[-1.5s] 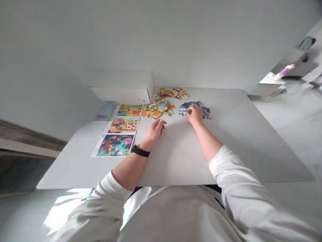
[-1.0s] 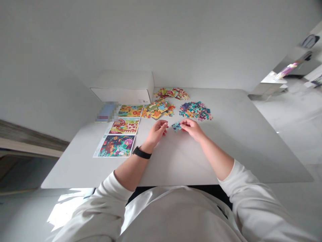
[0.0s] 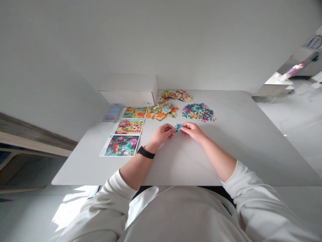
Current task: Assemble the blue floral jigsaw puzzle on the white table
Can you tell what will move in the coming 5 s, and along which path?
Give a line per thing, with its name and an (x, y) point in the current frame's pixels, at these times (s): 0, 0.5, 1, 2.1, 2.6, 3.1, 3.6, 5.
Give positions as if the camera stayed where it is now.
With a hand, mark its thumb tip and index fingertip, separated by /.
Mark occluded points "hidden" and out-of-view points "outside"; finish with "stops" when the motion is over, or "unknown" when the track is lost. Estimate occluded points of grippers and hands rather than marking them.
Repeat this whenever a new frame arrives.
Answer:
light blue leaf-pattern puzzle piece: (178, 128) (178, 125) (176, 115) (178, 129) (178, 129) (177, 134) (171, 144) (172, 147)
left hand: (178, 129)/(173, 130) (178, 129)/(173, 130) (174, 127)/(171, 130) (177, 129)/(172, 131) (178, 132)/(174, 127) (177, 129)/(173, 132) (168, 140)/(169, 140) (170, 144)/(168, 141)
right hand: (179, 129)/(181, 129) (179, 129)/(181, 129) (181, 128)/(181, 131) (179, 135)/(178, 126) (180, 135)/(178, 126) (181, 136)/(178, 129) (177, 147)/(174, 142) (199, 119)/(197, 118)

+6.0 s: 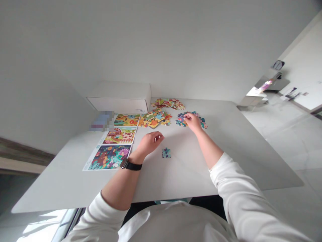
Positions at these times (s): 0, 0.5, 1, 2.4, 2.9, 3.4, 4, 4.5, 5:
dark purple puzzle piece with red spots: (185, 118) (180, 131) (171, 138) (167, 139) stops
dark blue corner puzzle piece: hidden hidden hidden hidden hidden (186, 118) (183, 118) (170, 134) (168, 133)
left hand: (163, 137)/(162, 139) (163, 135)/(163, 134) (171, 141)/(167, 140) (165, 154)/(164, 153) (163, 143)/(166, 140) (161, 143)/(167, 141) (161, 136)/(161, 129) (167, 135)/(166, 134) (167, 136)/(163, 134)
right hand: (184, 118)/(183, 117) (181, 128)/(183, 128) (175, 136)/(173, 132) (170, 142)/(167, 141) (173, 139)/(169, 137) (185, 120)/(184, 117) (183, 122)/(183, 116) (174, 139)/(172, 131) (175, 137)/(173, 132)

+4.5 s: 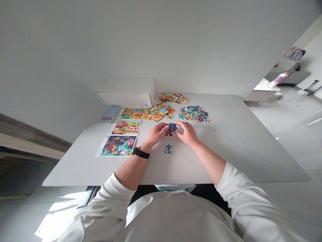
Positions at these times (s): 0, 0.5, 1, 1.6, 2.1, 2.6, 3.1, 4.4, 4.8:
left hand: (169, 127)/(169, 126) (169, 128)/(166, 126) (169, 128)/(167, 126) (160, 126)/(161, 122) (165, 134)/(167, 129) (166, 135)/(168, 129) (165, 135)/(167, 131) (167, 134)/(168, 131) (170, 146)/(171, 135)
right hand: (176, 132)/(174, 124) (177, 130)/(175, 125) (176, 132)/(172, 124) (176, 129)/(173, 127) (173, 130)/(170, 128) stops

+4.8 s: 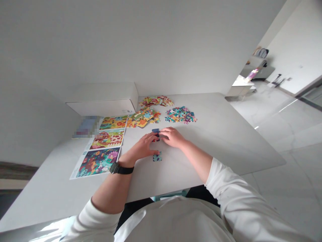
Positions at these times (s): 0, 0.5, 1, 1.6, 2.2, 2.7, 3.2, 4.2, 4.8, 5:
red and teal puzzle piece: hidden hidden hidden hidden hidden (183, 121) (186, 119) (168, 125) (158, 137) (158, 137)
left hand: (159, 152)/(159, 140) (157, 153)/(158, 141) (157, 154)/(158, 141) (157, 143)/(157, 137) (156, 142)/(157, 137) (157, 142)/(158, 137) (157, 142)/(158, 137) (152, 134)/(152, 130) (155, 134)/(154, 134) (154, 136)/(154, 133)
right hand: (161, 138)/(157, 135) (165, 134)/(162, 133) (165, 135)/(162, 135) (177, 126)/(174, 123) (176, 126)/(172, 124) (177, 127)/(176, 122) (188, 116)/(186, 115) (169, 126)/(171, 123) (159, 137)/(163, 135) (159, 138)/(163, 136)

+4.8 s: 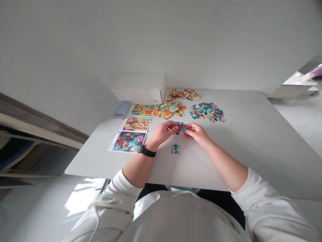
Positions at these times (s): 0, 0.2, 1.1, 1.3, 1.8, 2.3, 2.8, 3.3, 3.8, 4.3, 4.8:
red and teal puzzle piece: (182, 130) (181, 130) (176, 140) (176, 140) (176, 142) (174, 144) stops
left hand: (179, 127)/(177, 126) (178, 128)/(177, 126) (173, 138)/(174, 136) (173, 139)/(174, 137) (173, 140)/(173, 139) (170, 142)/(170, 141) (170, 142)/(170, 141) (174, 132)/(174, 131) (174, 132)/(176, 129) (173, 129)/(174, 125) (174, 130)/(176, 128)
right hand: (183, 130)/(186, 129) (182, 131)/(185, 130) (183, 141)/(179, 137) (183, 142)/(179, 138) (182, 143)/(179, 140) (179, 145)/(177, 141) (179, 148)/(176, 146) (178, 145)/(175, 144) (181, 136)/(180, 137) (218, 114)/(215, 112) (220, 119)/(219, 115)

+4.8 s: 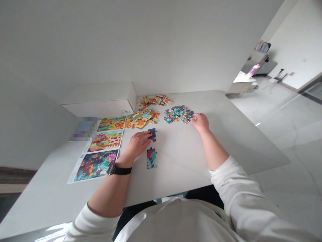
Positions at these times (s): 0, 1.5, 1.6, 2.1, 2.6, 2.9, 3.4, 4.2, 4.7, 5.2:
green and orange puzzle piece: hidden (160, 139) (158, 139) (157, 135) (158, 135) (158, 135) (163, 131) (200, 149) (200, 152) (202, 153)
purple and pink puzzle piece: (195, 119) (186, 122) stops
left hand: (151, 140)/(153, 136) (157, 136)/(156, 136) (158, 137)/(155, 138) (160, 139)/(154, 140) (157, 135)/(154, 139) (157, 135)/(154, 139) (153, 139)/(152, 134) (156, 156)/(155, 138) stops
right hand: (192, 119)/(191, 116) (163, 140)/(156, 135) (162, 140)/(154, 134) (160, 135)/(162, 135) (162, 134)/(161, 129) (162, 138)/(158, 134) (167, 135)/(163, 131) (204, 152)/(200, 150) (204, 155)/(200, 154) (202, 148)/(199, 147)

